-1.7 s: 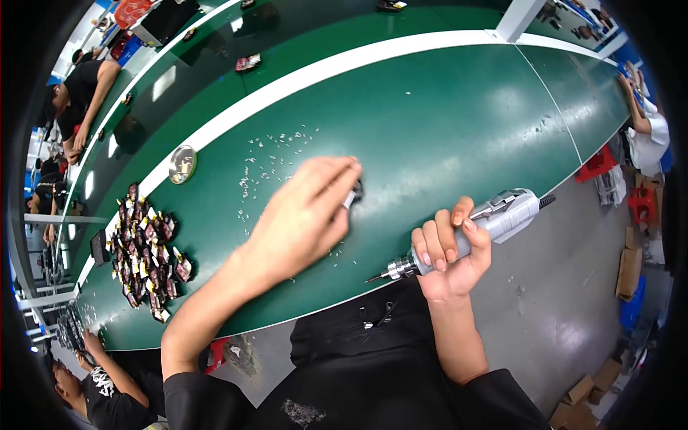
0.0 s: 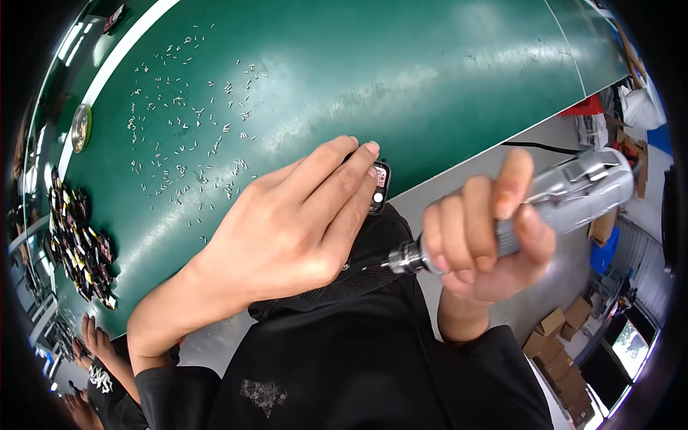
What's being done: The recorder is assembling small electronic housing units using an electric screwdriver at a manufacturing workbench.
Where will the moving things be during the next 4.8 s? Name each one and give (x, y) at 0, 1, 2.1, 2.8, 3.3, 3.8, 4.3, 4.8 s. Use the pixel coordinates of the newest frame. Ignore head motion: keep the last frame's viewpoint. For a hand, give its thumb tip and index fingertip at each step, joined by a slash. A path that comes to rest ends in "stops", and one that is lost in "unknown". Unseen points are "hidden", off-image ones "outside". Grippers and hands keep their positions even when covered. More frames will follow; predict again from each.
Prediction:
silver electric screwdriver: (521, 213) (504, 149) (541, 176) (462, 139) (444, 152) (444, 146) (447, 154) (450, 249)
tiny silver screw: hidden hidden hidden hidden hidden hidden (180, 185) (245, 286)
left hand: (343, 205)/(366, 168) (342, 206)/(361, 169) (339, 211)/(354, 175) (74, 249)/(57, 243) (135, 137)/(127, 124) (125, 137)/(118, 136) (174, 193)/(168, 186) (238, 270)/(264, 264)
right hand: (522, 209)/(497, 208) (578, 117)/(545, 105) (502, 175)/(490, 172) (468, 105)/(457, 111) (459, 124)/(446, 129) (458, 123)/(443, 130) (469, 120)/(454, 125) (584, 218)/(563, 192)

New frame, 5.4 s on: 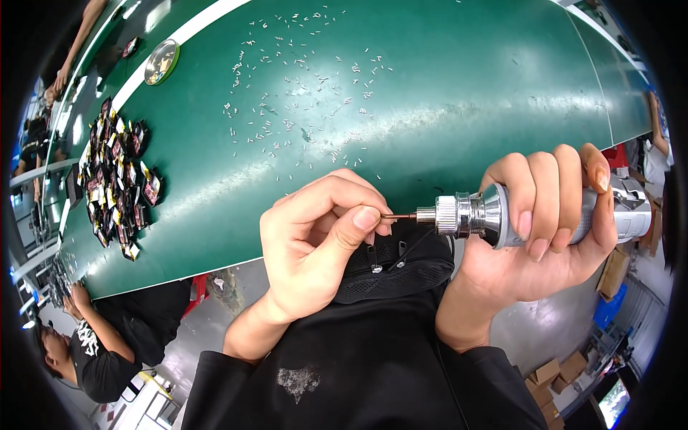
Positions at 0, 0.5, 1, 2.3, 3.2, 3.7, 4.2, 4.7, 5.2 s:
silver electric screwdriver: (543, 212) (544, 195) (517, 166) (513, 216) (574, 208) (560, 158) (562, 158) (588, 173) (521, 145)
small black electronic housing: (130, 47) (130, 47) (130, 47) (455, 160) (449, 177) (449, 179) (457, 181) (456, 187) hidden
tiny silver screw: (387, 216) (391, 206) (389, 193) (396, 256) (464, 219) hidden hidden hidden hidden
left hand: (378, 212)/(383, 214) (348, 180)/(359, 170) (127, 71)/(109, 69) (411, 172)/(443, 142) (410, 192)/(440, 164) (407, 195)/(437, 164) (409, 203)/(439, 169) (414, 211)/(428, 179) (110, 183)/(95, 165)
right hand: (612, 195)/(602, 177) (600, 176)/(591, 163) (533, 141)/(526, 141) (497, 203)/(489, 202) (599, 201)/(579, 194) (612, 141)/(588, 127) (595, 134)/(572, 143) (593, 186)/(578, 161) (531, 129)/(512, 117)

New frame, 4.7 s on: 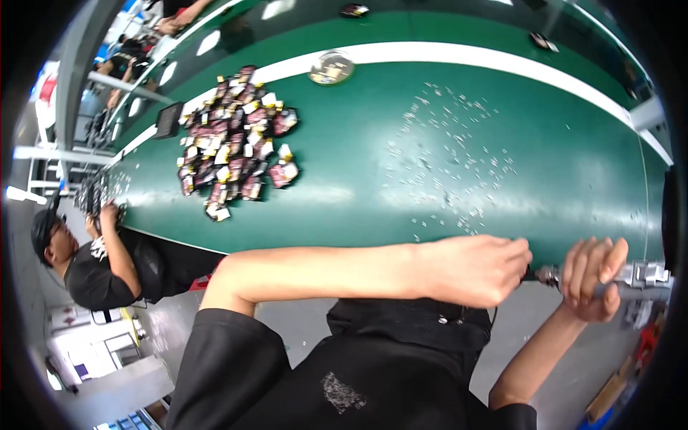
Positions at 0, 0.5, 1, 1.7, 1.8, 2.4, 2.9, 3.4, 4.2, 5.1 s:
silver electric screwdriver: (613, 279) (579, 254) (571, 255) (583, 289) (589, 300) (580, 304) (585, 279) (572, 266) (569, 300) (600, 304)
small black electronic housing: (354, 11) (354, 11) (354, 11) (354, 11) (354, 11) (354, 11) (354, 11) (288, 25) (535, 257) (535, 269)
tiny silver screw: hidden hidden hidden (478, 259) (485, 278) (500, 285) (492, 266) (485, 273) (488, 319) (531, 298)
left hand: (493, 282)/(511, 262) (229, 143)/(221, 119) (377, 153)/(382, 143) (470, 262)/(472, 255) (479, 272)/(481, 270) (488, 279)/(485, 283) (390, 150)/(397, 145) (296, 33)/(279, 20) (496, 254)/(530, 237) (486, 273)/(514, 258)
right hand: (614, 287)/(609, 271) (588, 244)/(579, 233) (584, 243)/(577, 236) (615, 275)/(610, 270) (624, 292)/(620, 284) (620, 301)/(615, 291) (610, 267)/(607, 261) (583, 251)/(577, 251) (580, 287)/(575, 289) (616, 296)/(610, 290)

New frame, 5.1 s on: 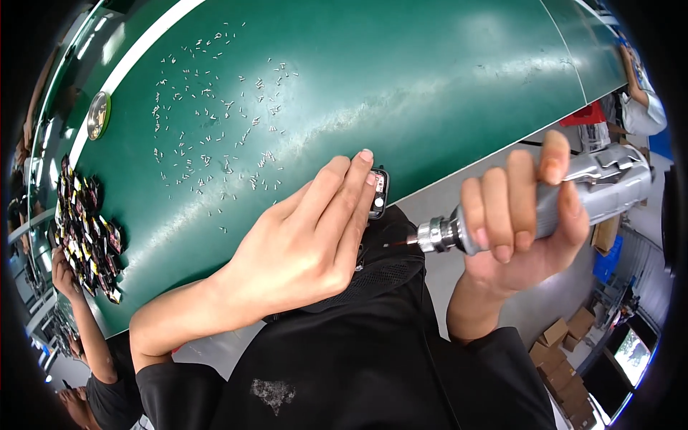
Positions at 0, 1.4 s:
small black electronic housing: (377, 193) (328, 254)
left hand: (338, 215)/(360, 181) (329, 256)/(339, 218)
right hand: (568, 181)/(549, 177) (547, 255)/(542, 223)

